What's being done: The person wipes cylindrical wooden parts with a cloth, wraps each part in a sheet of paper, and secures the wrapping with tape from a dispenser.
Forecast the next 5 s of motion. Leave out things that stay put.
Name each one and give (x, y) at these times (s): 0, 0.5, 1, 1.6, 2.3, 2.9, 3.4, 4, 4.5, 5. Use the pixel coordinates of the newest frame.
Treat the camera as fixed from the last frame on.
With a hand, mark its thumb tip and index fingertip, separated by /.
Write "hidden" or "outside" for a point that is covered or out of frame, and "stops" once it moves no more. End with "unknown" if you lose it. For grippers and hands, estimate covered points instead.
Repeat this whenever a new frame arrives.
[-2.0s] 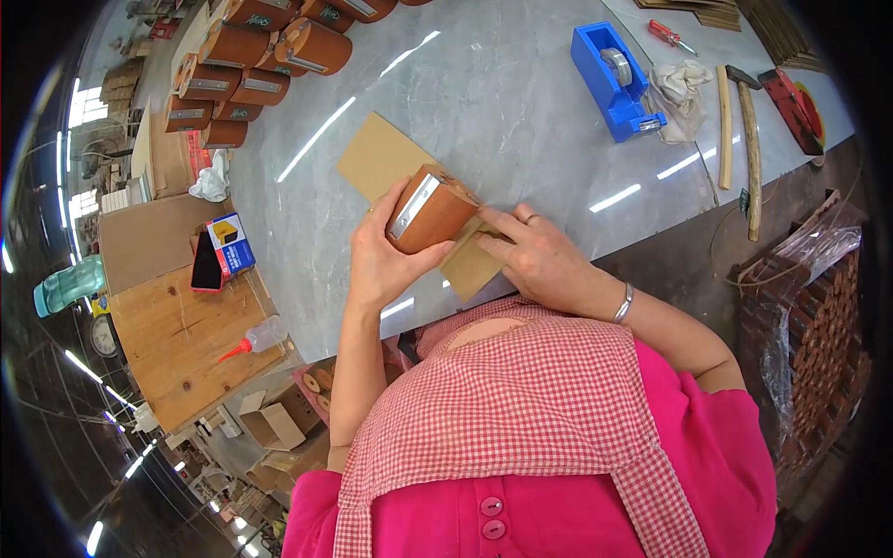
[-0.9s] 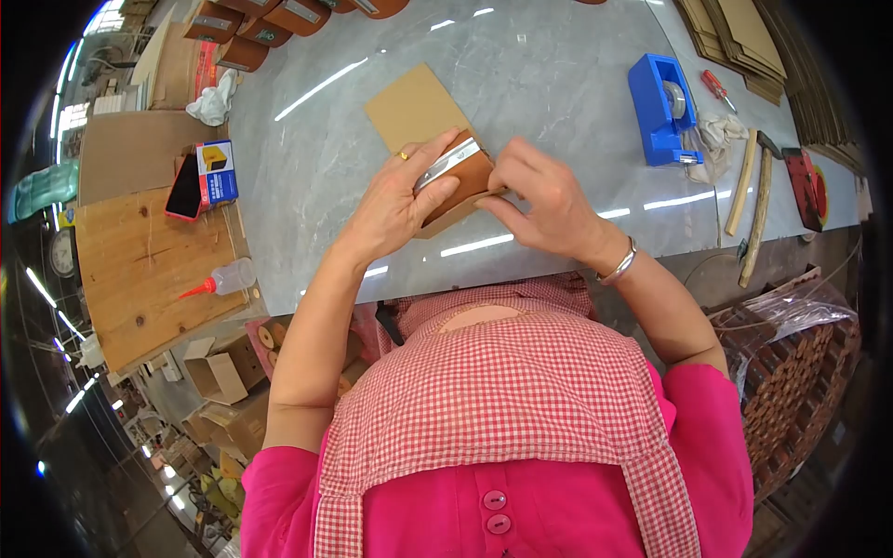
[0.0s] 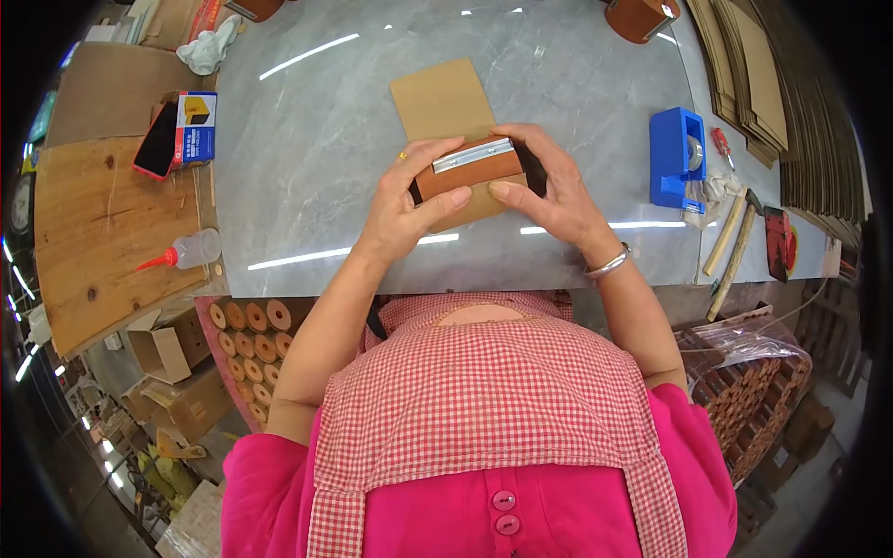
orange wooden cylinder with metal strips: (469, 167) (463, 163) (458, 140) (404, 148) (401, 122) (439, 162) (446, 177) (470, 222) (501, 216) (618, 207)
brown paper sheet: (449, 119) (435, 119) (430, 117) (415, 128) (429, 102) (452, 208) (446, 220) (443, 199) (501, 216) (618, 207)
left hand: (468, 195)/(460, 144) (465, 186)/(459, 143) (403, 133)/(422, 120) (373, 179)/(408, 174) (421, 146)/(417, 131) (483, 204)/(415, 134) (476, 208)/(425, 140) (475, 229)/(452, 167) (448, 212)/(477, 170) (636, 220)/(611, 176)
right hand: (497, 189)/(498, 133) (492, 166)/(496, 131) (439, 189)/(444, 161) (395, 101)/(417, 99) (368, 77)/(414, 79) (429, 81)/(438, 122) (452, 144)/(454, 146) (466, 165)/(461, 165) (505, 252)/(549, 148) (640, 244)/(674, 185)

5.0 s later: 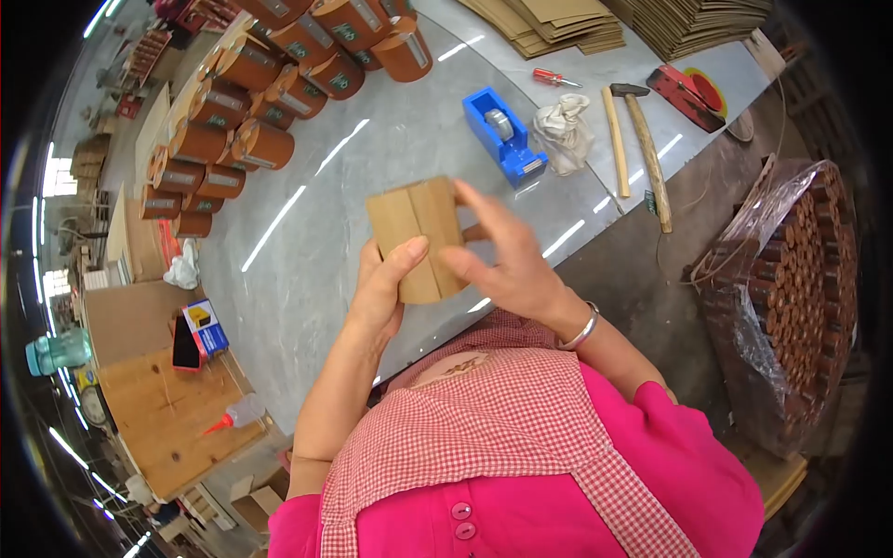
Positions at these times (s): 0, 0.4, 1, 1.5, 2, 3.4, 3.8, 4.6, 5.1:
orange wooden cylinder with metal strips: (417, 240) (456, 87) (469, 76) (459, 83) (441, 160) (334, 335) (325, 457) (453, 500) (454, 502)
brown paper sheet: (417, 240) (456, 87) (469, 76) (459, 83) (437, 156) (343, 368) (319, 459) (463, 497) (462, 499)
piece of clear tape: hidden hidden (533, 159) (530, 179) (446, 157) hidden hidden hidden hidden
left hand: (422, 241)/(424, 213) (446, 68)/(464, 75) (471, 56)/(473, 73) (464, 67)/(467, 75) (465, 168)/(447, 130) (359, 385)/(325, 316) (310, 483)/(312, 442) (455, 513)/(445, 500) (456, 504)/(445, 498)
right hand: (443, 253)/(457, 180) (520, 147)/(524, 154) (539, 156)/(539, 171) (533, 185)/(535, 198) (448, 164)/(465, 167) (384, 353)/(361, 323) (378, 371)/(369, 363) (378, 327)/(386, 324) (378, 325)/(386, 323)

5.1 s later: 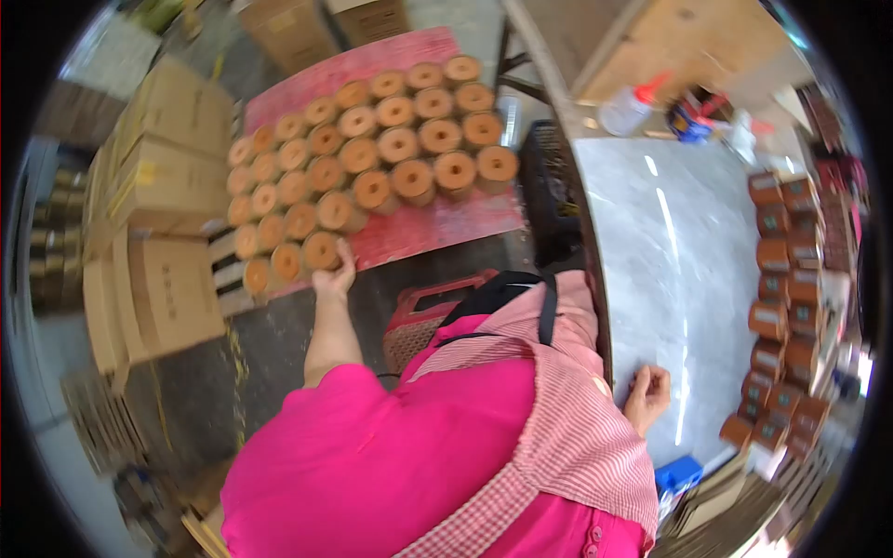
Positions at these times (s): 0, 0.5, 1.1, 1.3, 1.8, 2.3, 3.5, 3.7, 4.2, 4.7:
orange wooden cylinder with metal strips: (769, 319) (769, 319) (766, 321) (737, 330) (670, 368) (678, 395) (693, 354) (692, 357) (680, 352) (706, 346)
crumpled white cloth: (656, 508) (656, 508) (656, 508) (656, 508) (651, 508) (692, 442) (696, 394) (720, 391) (736, 389) (672, 437)
left hand: (319, 252)/(331, 241) (387, 253)/(386, 259) (650, 290)/(655, 282) (685, 343)/(725, 305) (658, 406)/(699, 374) (664, 418)/(709, 397) (722, 329)/(715, 368) (719, 349)/(712, 376) (709, 328)/(710, 365) (735, 339)/(734, 352)
right hand: (645, 367)/(642, 373) (683, 385)/(688, 383) (766, 326)/(774, 325) (732, 349)/(741, 346) (656, 512)/(667, 512) (693, 449)/(708, 449) (688, 409)/(706, 401) (712, 406)/(730, 401) (727, 405)/(745, 401) (675, 440)/(691, 436)

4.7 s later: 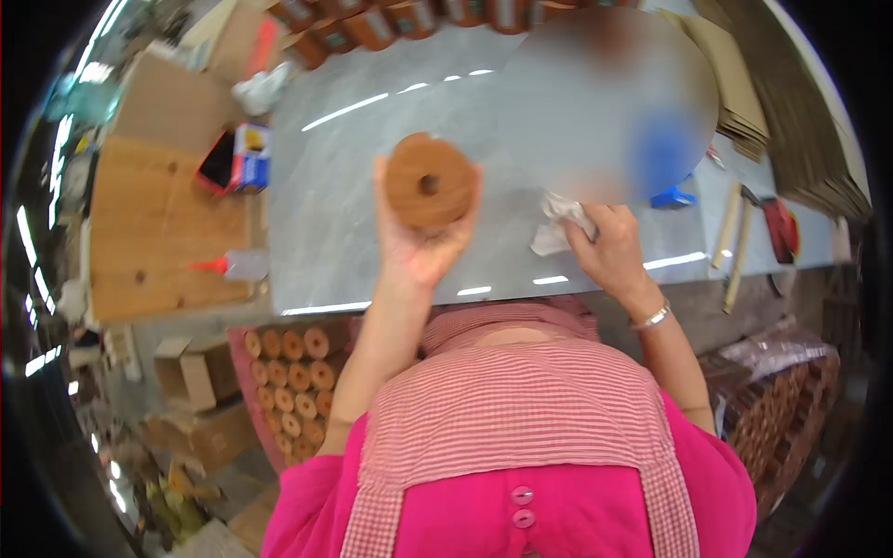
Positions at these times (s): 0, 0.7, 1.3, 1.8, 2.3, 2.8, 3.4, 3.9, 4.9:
orange wooden cylinder with metal strips: (428, 183) (476, 181) (469, 181) (461, 183) (525, 189) (454, 170) (501, 204) (495, 214) (495, 217)
crumpled white cloth: (561, 223) (614, 199) stops
pale wooden stick: (726, 226) (670, 224) (556, 227) (546, 220) (576, 232) (732, 216) (718, 222) stops
left hand: (393, 161)/(423, 144) (445, 152)/(477, 143) (412, 153)/(464, 149) (422, 151)/(465, 151) (493, 156)/(521, 159) (501, 205)/(414, 136) (526, 231)/(466, 157) (523, 240)/(463, 162) (515, 242)/(469, 169)
right hand: (568, 219)/(563, 191) (720, 241)/(729, 246) (610, 271)/(616, 245) (568, 241)/(594, 248) (587, 241)/(592, 240) (737, 250)/(740, 247) (514, 261)/(551, 151) (522, 197)/(515, 169) (510, 234)/(527, 159)

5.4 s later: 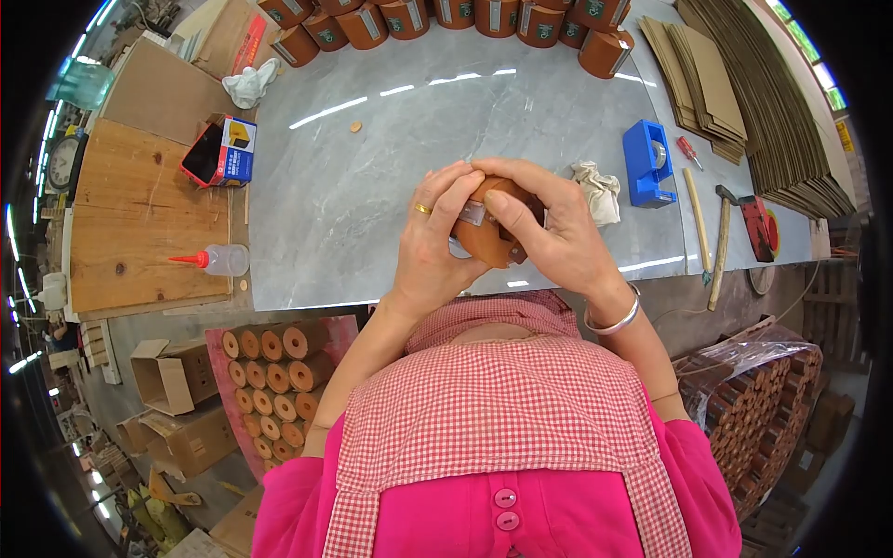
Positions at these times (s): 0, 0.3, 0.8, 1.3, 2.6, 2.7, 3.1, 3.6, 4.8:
orange wooden cylinder with metal strips: (497, 222) (453, 189) (482, 184) (476, 195) (413, 227) (424, 227) (425, 224) (437, 243) (483, 223)
brown paper sheet: hidden hidden (707, 78) (707, 78) (464, 183) (467, 187) (467, 187) (474, 200) (470, 175)
crumpled white cloth: (597, 193) (597, 193) (597, 193) (597, 193) (597, 193) (597, 193) (611, 209) (618, 215) (618, 215)
left hand: (501, 242)/(478, 172) (468, 186)/(444, 151) (452, 176)/(458, 157) (446, 202)/(467, 177) (369, 225)/(428, 190) (391, 222)/(438, 196) (404, 216)/(435, 199) (424, 239)/(444, 215) (481, 254)/(480, 187)
right hand: (490, 200)/(481, 163) (513, 180)/(515, 134) (482, 216)/(506, 150) (535, 195)/(554, 130) (488, 281)/(478, 245) (515, 252)/(515, 207) (601, 233)/(609, 199) (510, 292)/(496, 267) (514, 287)/(508, 274)

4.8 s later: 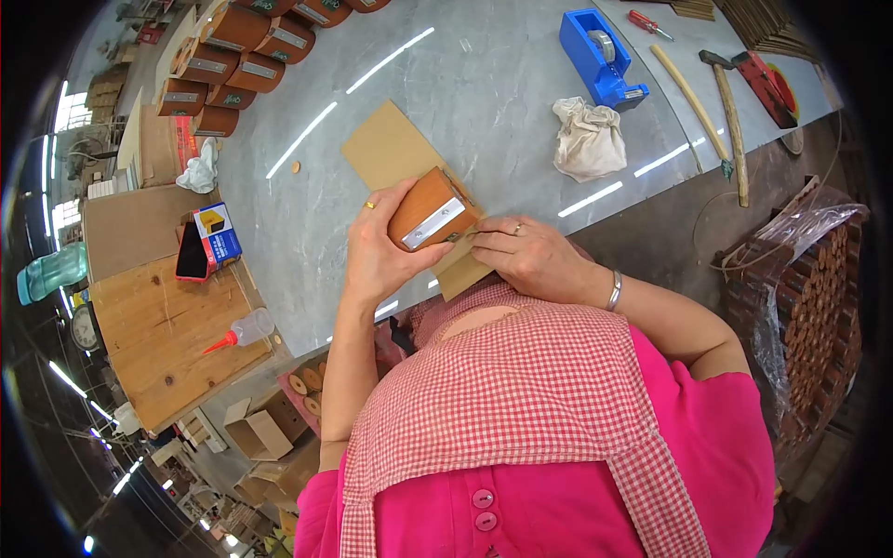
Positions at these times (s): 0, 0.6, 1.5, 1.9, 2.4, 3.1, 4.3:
orange wooden cylinder with metal strips: (433, 213) (436, 213) (424, 206) (414, 199) (407, 197) (369, 175) (367, 194)
brown paper sheet: (405, 167) (404, 165) (390, 161) (385, 159) (376, 161) (365, 166) (400, 231)
left hand: (445, 245)/(413, 179) (449, 241)/(416, 178) (400, 204)/(415, 173) (414, 222)/(397, 180) (407, 208)/(398, 178) (354, 235)/(373, 218) (417, 207)/(331, 178)
right hand: (498, 261)/(484, 253) (497, 262)/(484, 253) (446, 226)/(422, 183) (433, 204)/(413, 171) (425, 247)/(403, 222) (356, 198)/(352, 157) (348, 165)/(356, 173)

